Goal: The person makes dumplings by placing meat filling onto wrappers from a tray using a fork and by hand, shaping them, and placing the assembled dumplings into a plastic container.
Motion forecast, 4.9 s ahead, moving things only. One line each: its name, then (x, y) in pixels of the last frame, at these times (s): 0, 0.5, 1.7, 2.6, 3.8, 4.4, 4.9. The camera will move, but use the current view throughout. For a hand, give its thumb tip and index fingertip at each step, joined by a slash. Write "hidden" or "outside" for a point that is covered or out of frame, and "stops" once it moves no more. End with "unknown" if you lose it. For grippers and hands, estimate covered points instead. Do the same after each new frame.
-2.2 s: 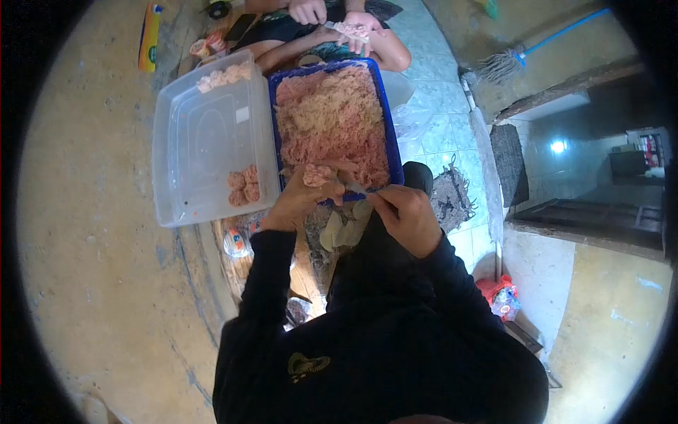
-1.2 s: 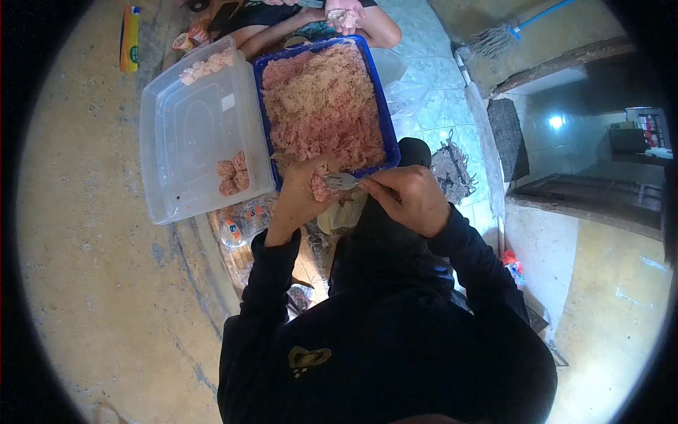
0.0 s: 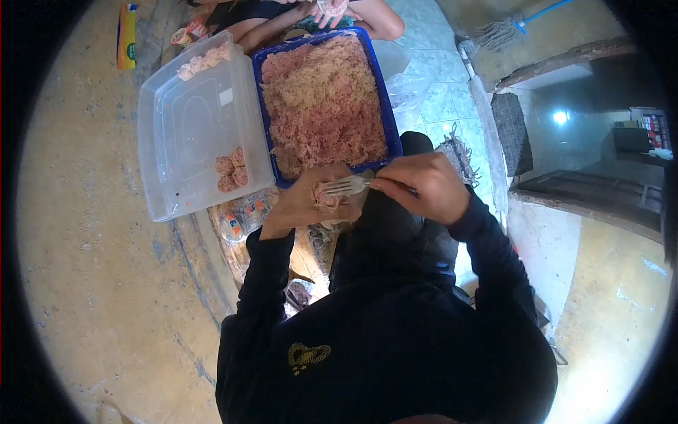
metal fork: (355, 185) (383, 163) (351, 181) (349, 179) hidden hidden hidden
meat-filled dumpling: (328, 195) (335, 169) (324, 181) (322, 176) (234, 139) stops
left hand: (357, 218)/(359, 191) (366, 186)/(355, 149) (358, 194)/(346, 180) (358, 186)/(349, 165) (229, 166)/(227, 132) (329, 212)/(326, 204) (292, 205)/(298, 204)
right hand: (381, 188)/(384, 180) (411, 177)/(412, 163) (378, 189)/(379, 181) (381, 188)/(378, 180) (363, 136)/(373, 134) (368, 145)/(376, 143) (346, 160)/(357, 157)

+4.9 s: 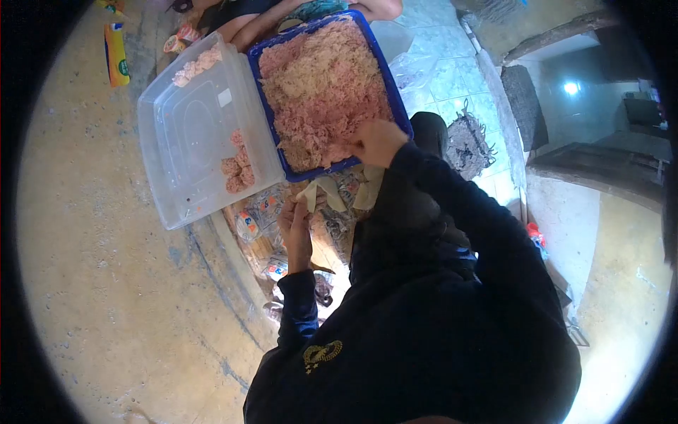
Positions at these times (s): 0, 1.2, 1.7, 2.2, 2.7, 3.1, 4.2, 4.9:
metal fork: hidden (352, 120) (345, 121) (343, 142) (344, 161) (341, 134) (343, 158) (427, 143)
dumpling wrapper with meat filling: (308, 195) (298, 174) (300, 180) (311, 166) (318, 163) (312, 159) (325, 167) (326, 159)
left hand: (303, 199)/(310, 197) (290, 176)/(290, 163) (292, 180)/(294, 166) (287, 167)/(296, 150) (326, 166)/(328, 146) (304, 160)/(312, 134) (316, 156)/(321, 139) (319, 156)/(323, 144)
right hand: (355, 148)/(366, 143) (370, 121)/(370, 116) (357, 124)/(354, 119) (363, 145)/(361, 141) (365, 162)/(362, 155) (338, 165)/(333, 153) (354, 171)/(358, 166) (436, 156)/(442, 161)

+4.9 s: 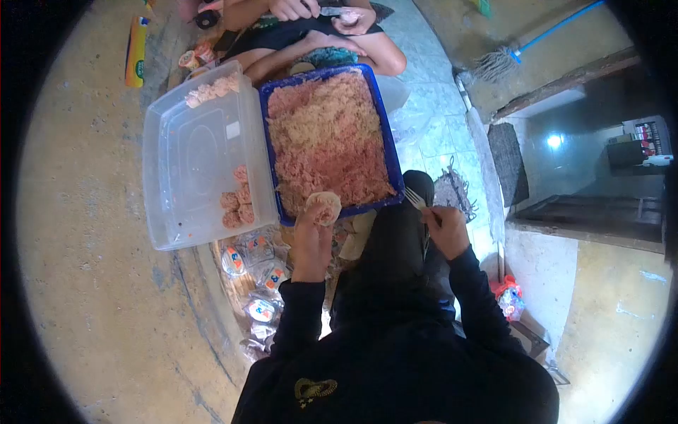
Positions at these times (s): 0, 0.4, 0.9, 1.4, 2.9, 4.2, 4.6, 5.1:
metal fork: (417, 201) (357, 214) (356, 217) (345, 220) (415, 259) (349, 265) (333, 253) (338, 240)
dumpling wrapper with meat filling: (323, 208) (332, 210) (332, 219) (327, 219) (319, 244) (322, 281) (316, 250) (308, 233)
left hand: (318, 204)/(322, 193) (320, 207)/(333, 200) (316, 214)/(331, 203) (312, 214)/(325, 203) (345, 256)/(341, 241) (358, 305)/(357, 248) (356, 259)/(331, 238) (332, 248)/(332, 229)
right hand: (426, 213)/(430, 218) (373, 221)/(377, 223) (374, 224)/(380, 226) (361, 221)/(366, 221) (429, 268)/(424, 274) (373, 270)/(373, 270) (356, 271)/(354, 269) (356, 251)/(359, 249)

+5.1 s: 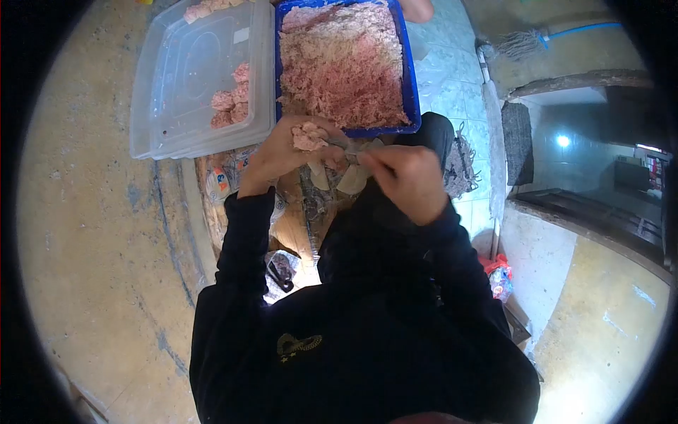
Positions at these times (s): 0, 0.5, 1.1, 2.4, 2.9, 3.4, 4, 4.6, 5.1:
metal fork: (344, 146) (348, 140) (334, 143) (376, 153) (428, 159) (409, 181) hidden hidden hidden
dumpling wrapper with meat filling: (309, 137) (313, 138) (318, 134) (345, 145) (260, 98) (223, 77) (226, 82) stops
round dumpling wrapper: hidden hidden hidden hidden (314, 166) (314, 166) (314, 166) (312, 176) (295, 172)
left hand: (336, 157)/(338, 136) (337, 151)/(328, 138) (343, 154)/(333, 142) (380, 173)/(373, 133) (295, 118)/(293, 78) (212, 92)/(229, 69) (312, 191)/(320, 176) (300, 178)/(305, 175) (283, 164)/(291, 162)
right hand: (365, 161)/(368, 160) (366, 146)/(384, 151) (359, 153)/(376, 159) (402, 164)/(409, 169) (449, 176)/(445, 185) (426, 193)/(427, 193) (333, 114)/(344, 114) (329, 119)/(341, 120) (327, 97)/(337, 95)

